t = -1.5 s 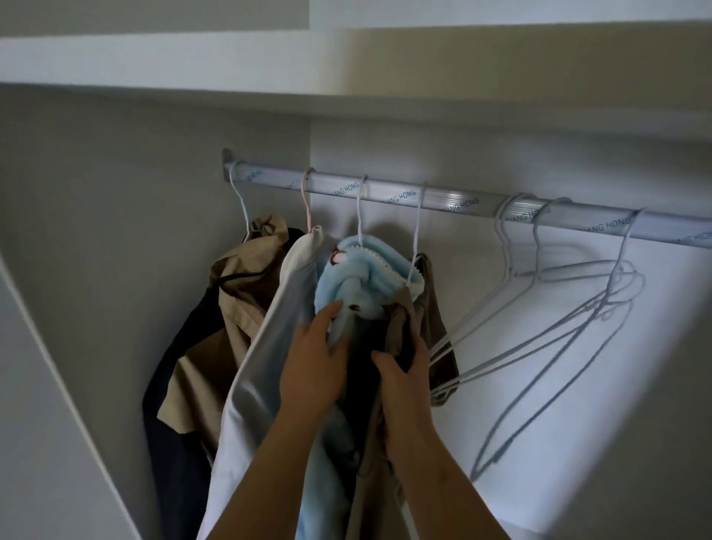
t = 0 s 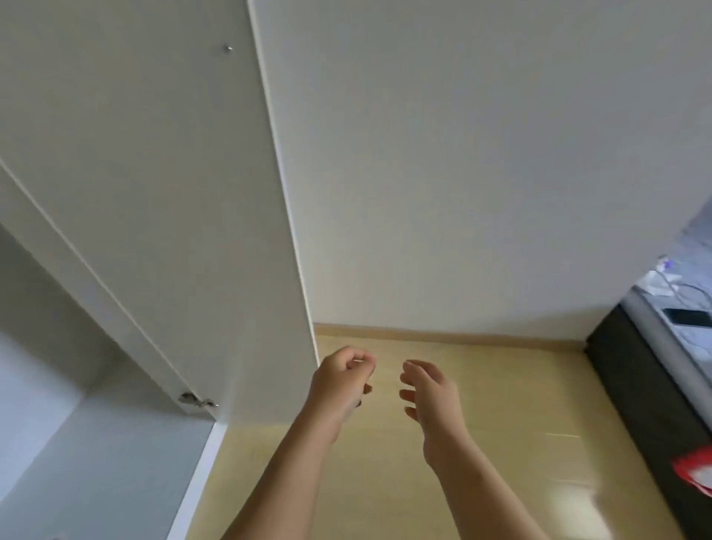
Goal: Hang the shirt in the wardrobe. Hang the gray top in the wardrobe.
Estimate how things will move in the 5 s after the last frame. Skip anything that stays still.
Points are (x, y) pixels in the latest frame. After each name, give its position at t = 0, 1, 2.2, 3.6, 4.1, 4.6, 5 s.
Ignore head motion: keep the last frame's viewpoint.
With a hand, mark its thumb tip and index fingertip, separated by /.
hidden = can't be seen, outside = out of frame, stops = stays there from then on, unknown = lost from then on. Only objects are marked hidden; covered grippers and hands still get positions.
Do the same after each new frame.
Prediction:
left hand: (375, 350)/(381, 355) outside outside outside outside outside outside
right hand: (405, 365)/(400, 362) outside outside outside outside outside outside

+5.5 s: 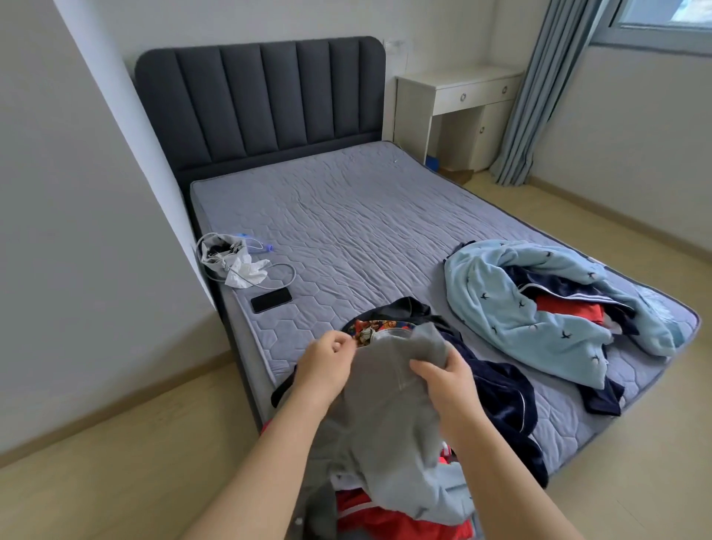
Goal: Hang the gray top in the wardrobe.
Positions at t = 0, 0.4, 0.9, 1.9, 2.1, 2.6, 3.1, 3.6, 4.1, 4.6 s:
gray button-up shirt: (387, 429) (383, 448) (377, 454) (5, 509) outside hidden hidden hidden hidden hidden
left hand: (350, 338)/(353, 343) (363, 364)/(376, 362) (367, 330)/(368, 336) outside outside unknown
right hand: (410, 363)/(409, 344) (402, 381)/(389, 365) (417, 364)/(430, 374) outside outside unknown

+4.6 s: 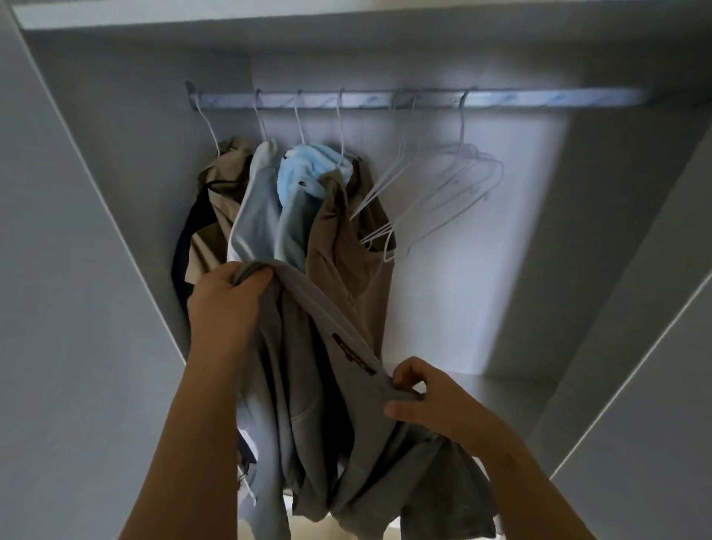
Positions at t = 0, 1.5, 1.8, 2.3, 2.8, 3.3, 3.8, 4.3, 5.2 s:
gray button-up shirt: (334, 418) (333, 278) (322, 263) (348, 269) (398, 285) (414, 287) (428, 288) (423, 289) (435, 341)
bunch of white wire hangers: (428, 191) (428, 191) (422, 182) (459, 188) (512, 187) (528, 195) (537, 183) (553, 202) (553, 202)
white wire hanger: hidden hidden hidden hidden hidden hidden hidden (520, 140) (451, 274)
left hand: (265, 259)/(267, 281) (315, 204)/(324, 205) (305, 198)/(312, 194) (330, 200)/(336, 200) (383, 208)/(389, 206) (405, 202)/(407, 187) (423, 204)/(425, 191) (413, 204)/(419, 191) (420, 232)/(438, 246)
right hand: (375, 402)/(389, 388) (353, 209)/(354, 206) (343, 197)/(339, 204) (416, 195)/(408, 197) (479, 190)/(480, 187) (501, 209)/(511, 196) (568, 233)/(565, 209) (553, 199)/(549, 174) (514, 339)/(518, 341)

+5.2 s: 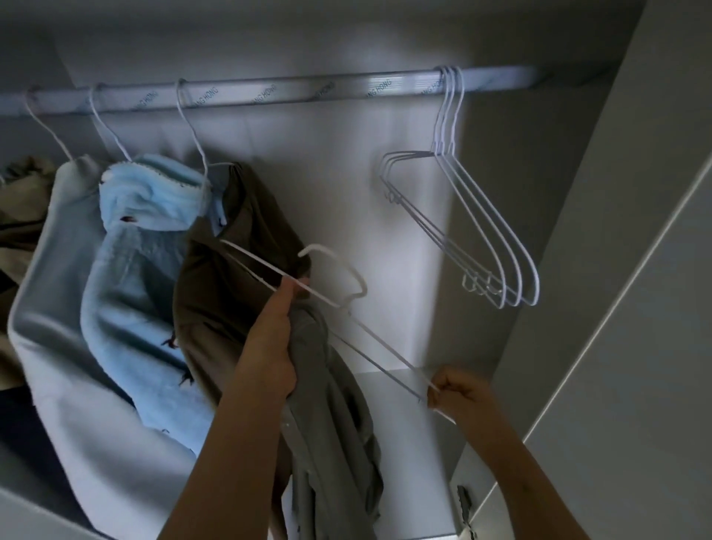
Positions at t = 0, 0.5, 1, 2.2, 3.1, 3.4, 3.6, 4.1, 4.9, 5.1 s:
gray button-up shirt: (328, 429) (365, 480) (308, 472) (362, 497) (256, 488) (253, 460) (273, 456) (275, 498) (333, 479) (359, 480)
white wire hanger: (345, 323) (398, 367) (429, 384) (444, 410) (338, 333) (291, 307) (262, 344) (244, 407) (313, 356) (344, 378)
left hand: (295, 277)/(321, 292) (378, 331)/(383, 304) (224, 310)/(226, 301) (397, 373)/(395, 355) (268, 290)/(284, 275) (220, 277)/(227, 260) (202, 314)/(219, 307) (186, 383)/(198, 372) (271, 360)/(264, 341) (300, 379)/(300, 362)
right hand: (427, 399)/(431, 406) (410, 346)/(407, 364) (462, 346)/(491, 379) (407, 341)/(428, 386) (316, 401)/(313, 380) (354, 401)/(359, 411) (385, 355)/(387, 366) (385, 360)/(385, 369) (376, 312)/(380, 309) (390, 318)/(389, 344)

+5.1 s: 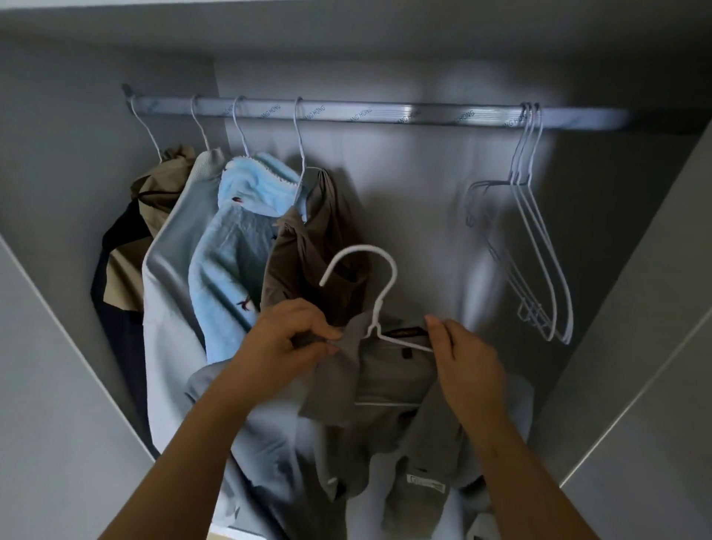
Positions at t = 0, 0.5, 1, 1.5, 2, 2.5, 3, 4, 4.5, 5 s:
gray button-up shirt: (373, 445) (378, 455) (365, 451) (373, 460) (407, 469) (422, 420) (393, 290) (329, 335) (342, 354) (342, 354)
brown shirt on a hanger: (315, 262) (315, 262) (315, 262) (315, 262) (315, 262) (315, 262) (284, 264) (301, 325) (312, 317) (312, 317)
white wire hanger: (378, 356) (374, 366) (368, 362) (384, 371) (431, 397) (416, 329) (387, 138) (334, 158) hidden hidden
left hand: (342, 345)/(345, 329) (359, 339)/(356, 353) (347, 317)/(358, 313) (358, 332)/(351, 344) (374, 349)/(379, 356) (357, 303)/(367, 299) (304, 197)/(315, 193) (268, 265)/(281, 246) (278, 529)/(288, 532) outside
right hand: (430, 316)/(425, 343) (421, 319)/(429, 323) (406, 338)/(401, 333) (432, 317)/(439, 367) (479, 381)/(472, 401) (444, 351)/(433, 366) (395, 183)/(384, 189) (325, 264)/(315, 276) outside outside

